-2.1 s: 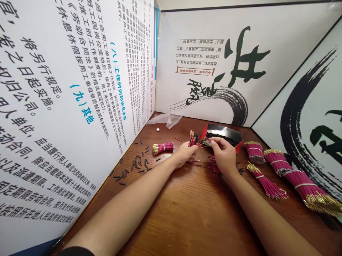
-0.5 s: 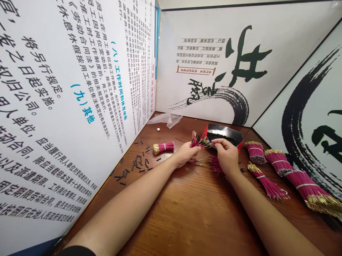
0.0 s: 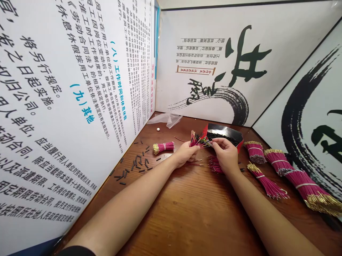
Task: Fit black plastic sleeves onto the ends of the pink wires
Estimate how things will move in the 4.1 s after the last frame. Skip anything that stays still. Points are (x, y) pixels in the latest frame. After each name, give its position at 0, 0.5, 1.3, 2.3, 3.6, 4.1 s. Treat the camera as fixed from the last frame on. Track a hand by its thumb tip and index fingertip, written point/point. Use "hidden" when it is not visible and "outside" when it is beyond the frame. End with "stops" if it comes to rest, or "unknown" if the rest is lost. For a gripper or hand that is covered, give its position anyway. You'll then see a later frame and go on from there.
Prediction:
small black plastic sleeve: (210, 142) (209, 142) (208, 143) (205, 141) stops
right hand: (211, 142)/(212, 141) (212, 142)/(211, 142) (214, 145)/(209, 145) (209, 144)/(204, 142) (208, 144)/(206, 141) (204, 144)/(203, 145)

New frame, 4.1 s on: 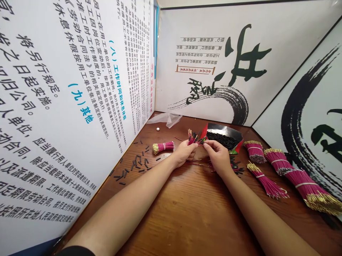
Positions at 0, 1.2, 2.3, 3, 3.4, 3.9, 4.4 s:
left hand: (201, 144)/(193, 146) (201, 143)/(195, 146) (196, 147)/(195, 141) (190, 144)/(192, 145) (192, 147)/(191, 145) (189, 141)/(194, 144) (190, 143)/(191, 144)
right hand: (204, 144)/(203, 144) (214, 146)/(211, 147) (212, 148)/(211, 148) stops

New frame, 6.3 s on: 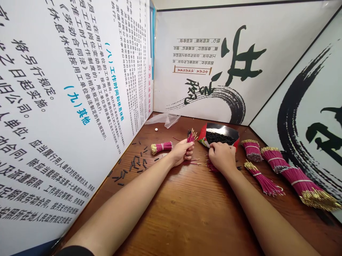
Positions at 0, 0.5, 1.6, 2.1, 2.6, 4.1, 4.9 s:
right hand: (212, 147)/(209, 148) (210, 149)/(209, 149) (215, 145)/(213, 145) (214, 146)/(211, 144) (214, 145)/(211, 146) (206, 142)/(203, 142) (207, 141)/(202, 140)

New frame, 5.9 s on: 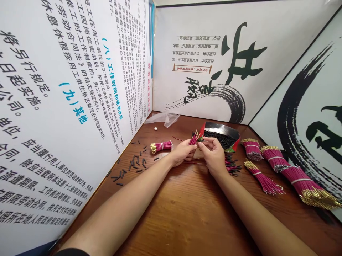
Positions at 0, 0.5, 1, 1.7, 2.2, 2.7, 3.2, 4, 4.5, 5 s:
left hand: (200, 146)/(198, 144) (200, 145)/(195, 144) (196, 144)/(194, 145) (194, 143)/(194, 146) (198, 143)/(194, 145) (198, 143)/(194, 145) (200, 144)/(197, 144) (201, 147)/(200, 145) stops
right hand: (198, 142)/(204, 140) (207, 140)/(207, 136) (212, 147)/(208, 148) (213, 144)/(211, 142) (212, 146)/(209, 144) (212, 147)/(208, 144) (214, 144)/(210, 139) (209, 138)/(208, 136) (212, 138)/(210, 137) (212, 139)/(211, 138)

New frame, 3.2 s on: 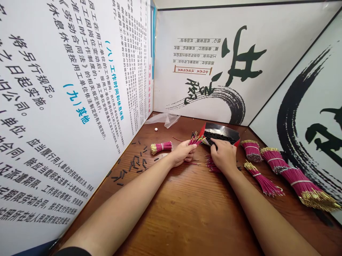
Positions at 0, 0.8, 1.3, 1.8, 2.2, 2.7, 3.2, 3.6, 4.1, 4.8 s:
right hand: (213, 144)/(209, 140) (209, 139)/(208, 137) (211, 139)/(210, 138) (212, 140)/(211, 139) (212, 141)/(210, 140) (213, 142)/(210, 140) (204, 141)/(206, 137) (204, 141)/(209, 139) (214, 139)/(214, 137) (212, 149)/(209, 149)

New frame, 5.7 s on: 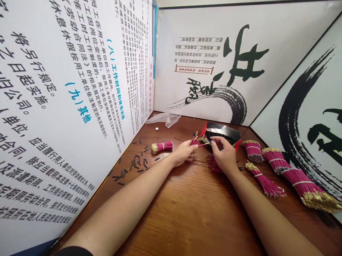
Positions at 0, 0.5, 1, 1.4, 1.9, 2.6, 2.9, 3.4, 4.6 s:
small black plastic sleeve: (210, 139) (208, 140) (209, 140) (208, 140) (205, 139) (203, 140) (202, 140) hidden hidden
right hand: (212, 142)/(210, 139) (209, 140)/(209, 138) (211, 139)/(210, 137) (210, 139)/(209, 138) (205, 140)/(208, 136) (202, 141)/(207, 139) (202, 142)/(207, 140) (218, 143)/(213, 141) (212, 148)/(208, 143)

